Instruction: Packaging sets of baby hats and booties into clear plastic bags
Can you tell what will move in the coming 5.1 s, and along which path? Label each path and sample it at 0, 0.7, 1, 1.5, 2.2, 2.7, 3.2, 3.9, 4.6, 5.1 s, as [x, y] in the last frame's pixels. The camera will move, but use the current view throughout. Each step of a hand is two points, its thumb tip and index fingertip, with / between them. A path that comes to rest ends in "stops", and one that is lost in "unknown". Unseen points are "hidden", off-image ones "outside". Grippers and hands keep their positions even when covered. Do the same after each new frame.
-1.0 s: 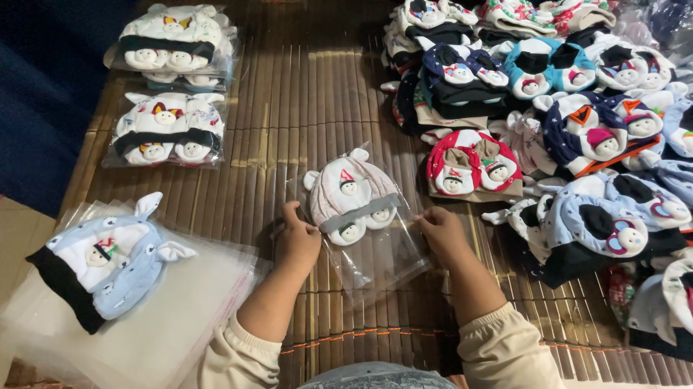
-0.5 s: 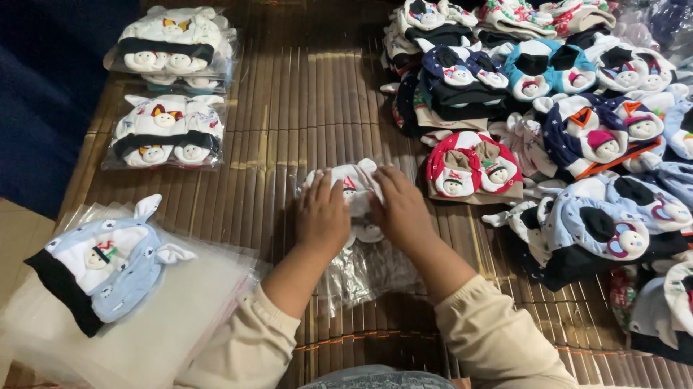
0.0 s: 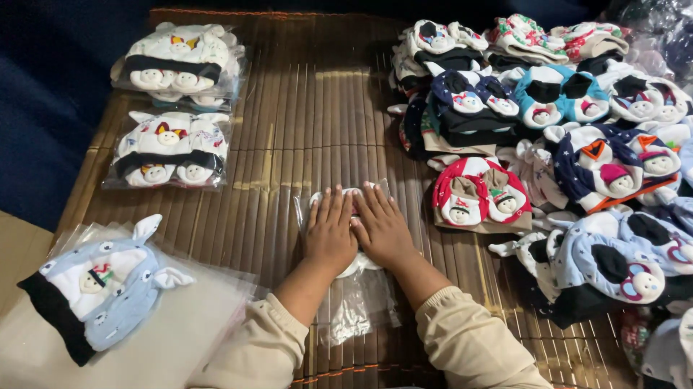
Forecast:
left hand: [351, 227]/[350, 192] [350, 228]/[354, 190] [342, 225]/[344, 193] [295, 267]/[287, 273] [299, 280]/[296, 276] [299, 282]/[297, 278] [293, 270]/[298, 266] [300, 260]/[300, 261] [304, 264]/[300, 262] [300, 266]/[295, 264]
right hand: [354, 223]/[356, 193] [356, 223]/[363, 192] [379, 217]/[393, 188] [404, 274]/[408, 271] [403, 282]/[404, 280] [401, 284]/[401, 281] [411, 270]/[411, 267] [414, 267]/[415, 261] [405, 263]/[408, 264] [406, 269]/[414, 270]

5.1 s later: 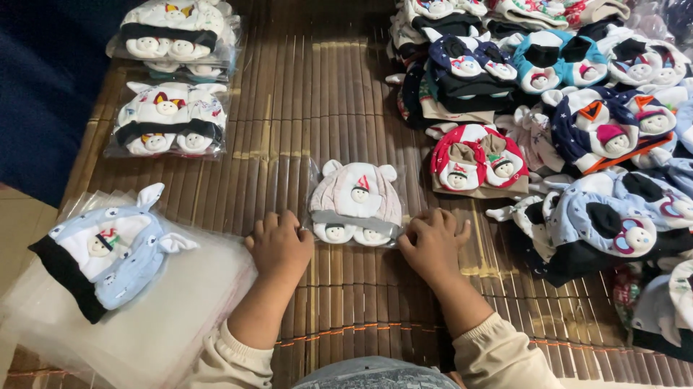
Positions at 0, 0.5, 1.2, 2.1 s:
left hand: [300, 232]/[296, 231] [352, 191]/[354, 163] stops
right hand: [403, 234]/[411, 236] [358, 194]/[363, 169] stops

